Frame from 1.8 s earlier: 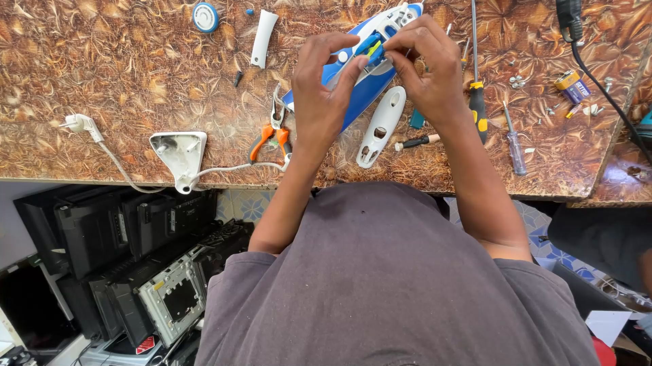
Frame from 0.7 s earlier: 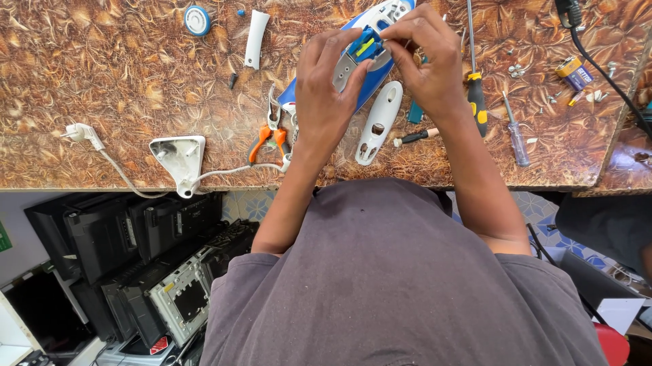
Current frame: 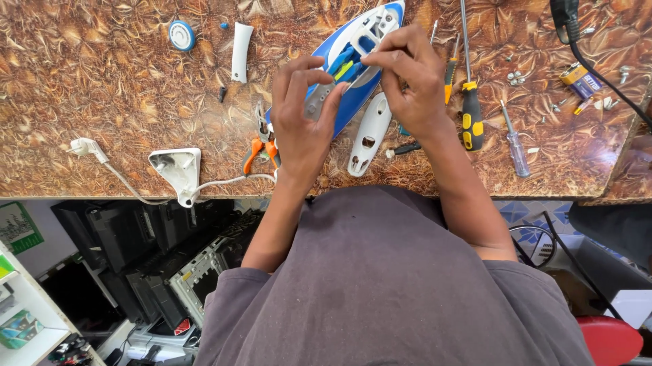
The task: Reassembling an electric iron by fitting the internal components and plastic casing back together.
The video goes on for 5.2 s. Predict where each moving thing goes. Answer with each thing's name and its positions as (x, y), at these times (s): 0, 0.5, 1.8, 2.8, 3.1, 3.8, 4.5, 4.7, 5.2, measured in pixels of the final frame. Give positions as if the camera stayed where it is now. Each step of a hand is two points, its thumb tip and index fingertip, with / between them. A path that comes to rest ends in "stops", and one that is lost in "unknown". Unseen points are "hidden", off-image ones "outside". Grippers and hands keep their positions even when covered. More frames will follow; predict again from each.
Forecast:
blue plastic button piece: (341, 63) (345, 46) (342, 53) stops
blue and white electric iron body: (336, 79) (346, 65) (341, 75) stops
left hand: (343, 83)/(330, 81) (331, 56)/(336, 38) (330, 67)/(331, 57) (332, 67)/(337, 51) (330, 64)/(333, 50) (328, 63)/(333, 42) (331, 65)/(331, 47) (333, 67)/(335, 44) (328, 68)/(338, 41)
right hand: (378, 54)/(365, 56) (370, 59)/(366, 48) (376, 54)/(366, 39) (360, 41)/(345, 37) (367, 33)/(355, 30) (367, 41)/(356, 34) stops

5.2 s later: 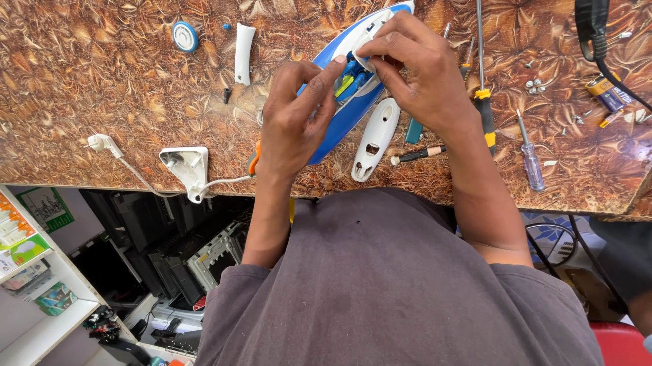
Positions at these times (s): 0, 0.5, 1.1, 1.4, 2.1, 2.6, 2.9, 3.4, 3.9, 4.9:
blue plastic button piece: (347, 69) (319, 64) (326, 64) (341, 65) (347, 67) (348, 67) (349, 67) (351, 65) (354, 67) (344, 73)
left hand: (330, 81)/(338, 57) (305, 71)/(306, 46) (313, 70)/(312, 51) (327, 73)/(325, 52) (333, 82)/(333, 55) (331, 80)/(334, 56) (333, 79)/(335, 56) (332, 81)/(339, 58) stops
right hand: (370, 56)/(358, 46) (371, 57)/(362, 48) (370, 57)/(361, 48) (370, 57)/(361, 48) (369, 58)/(359, 51) (370, 58)/(359, 51) (369, 59)/(359, 52) (369, 58)/(360, 53) (370, 57)/(360, 52) (354, 65)/(347, 58)

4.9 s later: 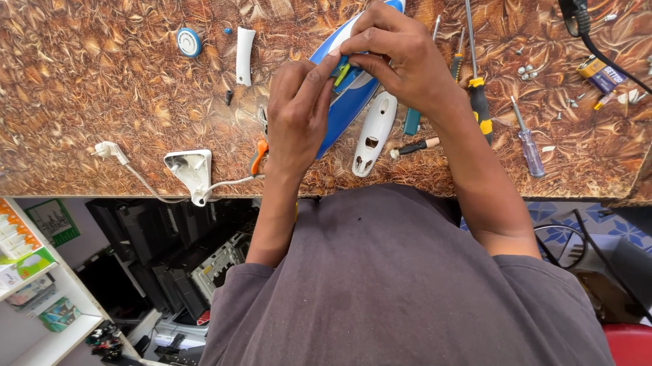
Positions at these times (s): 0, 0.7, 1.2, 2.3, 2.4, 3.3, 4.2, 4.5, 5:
blue plastic button piece: (339, 65) (304, 79) (308, 78) (313, 81) (311, 83) (313, 88) stops
blue and white electric iron body: (340, 85) (325, 97) stops
left hand: (330, 77)/(332, 53) (306, 89)/(314, 65) (325, 81)/(326, 60) (322, 81)/(333, 56) (322, 82)/(333, 59) (322, 85)/(335, 63) (322, 83)/(334, 60) (321, 83)/(333, 60) (329, 84)/(336, 61)
right hand: (348, 55)/(341, 49) (342, 53)/(337, 49) (339, 55)/(339, 52) (348, 85)/(363, 72) (342, 87)/(356, 71) (338, 78)/(351, 69) (330, 95)/(349, 72) (336, 88)/(347, 76) (334, 93)/(349, 75)

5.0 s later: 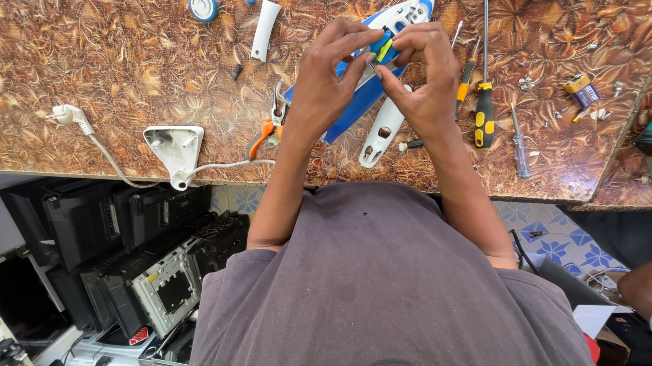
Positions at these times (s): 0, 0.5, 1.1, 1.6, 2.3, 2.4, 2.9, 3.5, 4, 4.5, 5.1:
white oblong handle cover with cut-outs: (384, 128) (384, 128) (384, 128) (384, 128) (391, 121) (392, 118) (405, 134) (358, 80) (359, 73) (365, 65) (366, 61)
left hand: (370, 54)/(383, 30) (365, 66)/(377, 39) (370, 69)/(373, 38) (368, 71)/(367, 38) (356, 141)/(400, 135) (369, 146)/(403, 140) (398, 149)/(427, 135) (374, 97)/(351, 55) (378, 82)/(359, 44) (383, 77)/(364, 36) (384, 73)/(364, 33)
right hand: (377, 62)/(395, 45) (377, 61)/(400, 43) (383, 61)/(398, 44) (465, 67)/(474, 64) (459, 104)/(461, 103) (451, 105)/(454, 105) (467, 115)/(464, 111) (458, 115)/(456, 114) (452, 117)/(451, 115) (448, 116)/(446, 114) (445, 116)/(442, 113)

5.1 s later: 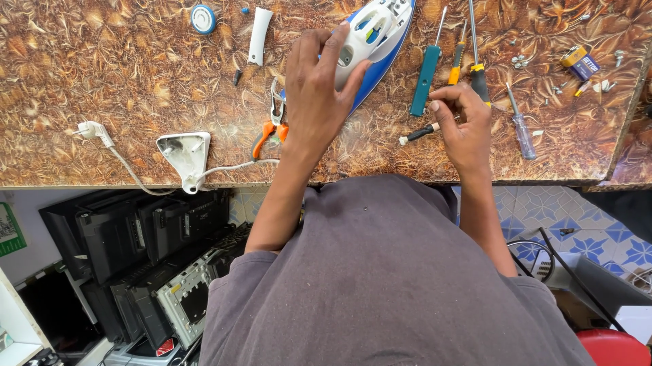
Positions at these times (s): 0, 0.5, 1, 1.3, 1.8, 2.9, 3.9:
left hand: (367, 62)/(343, 25) (367, 62)/(343, 27) (360, 97)/(323, 28) (264, 65)/(264, 41) (344, 110)/(318, 50) (328, 76)/(323, 53) (337, 95)/(326, 52)
right hand: (433, 99)/(431, 97) (432, 100)/(430, 98) (430, 100)/(429, 98) (430, 100)/(428, 98) (430, 100)/(427, 98) (420, 88)/(423, 87) (383, 42)/(379, 10)

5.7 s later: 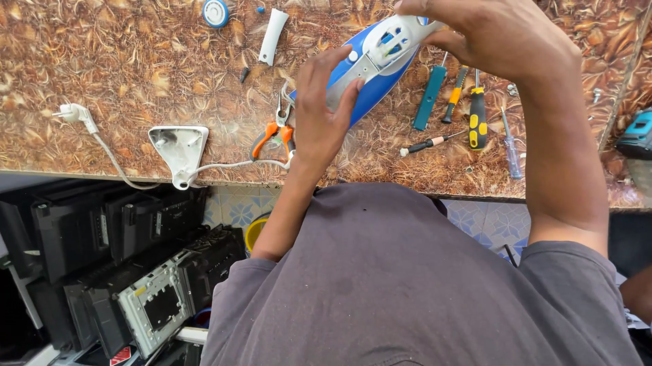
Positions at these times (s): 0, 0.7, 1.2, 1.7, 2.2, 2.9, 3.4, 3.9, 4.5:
white oblong handle cover with cut-outs: (413, 25) (402, 27) (400, 32) (400, 32) (400, 32) (403, 34) (407, 36) (405, 35) (402, 32)
left hand: (359, 80)/(349, 51) (366, 78)/(354, 49) (368, 79)/(356, 50) (368, 78)/(357, 51) (371, 81)/(356, 50) (383, 74)/(370, 32) (386, 71)/(374, 32) (382, 72)/(372, 32) (382, 72)/(370, 39)
right hand: (429, 42)/(408, 7) (411, 38)/(390, 11) (404, 42)/(386, 18) (407, 45)/(385, 21) (403, 48)/(384, 22) (404, 46)/(386, 22) (409, 45)/(388, 24) (407, 44)/(386, 26) (404, 47)/(383, 24)

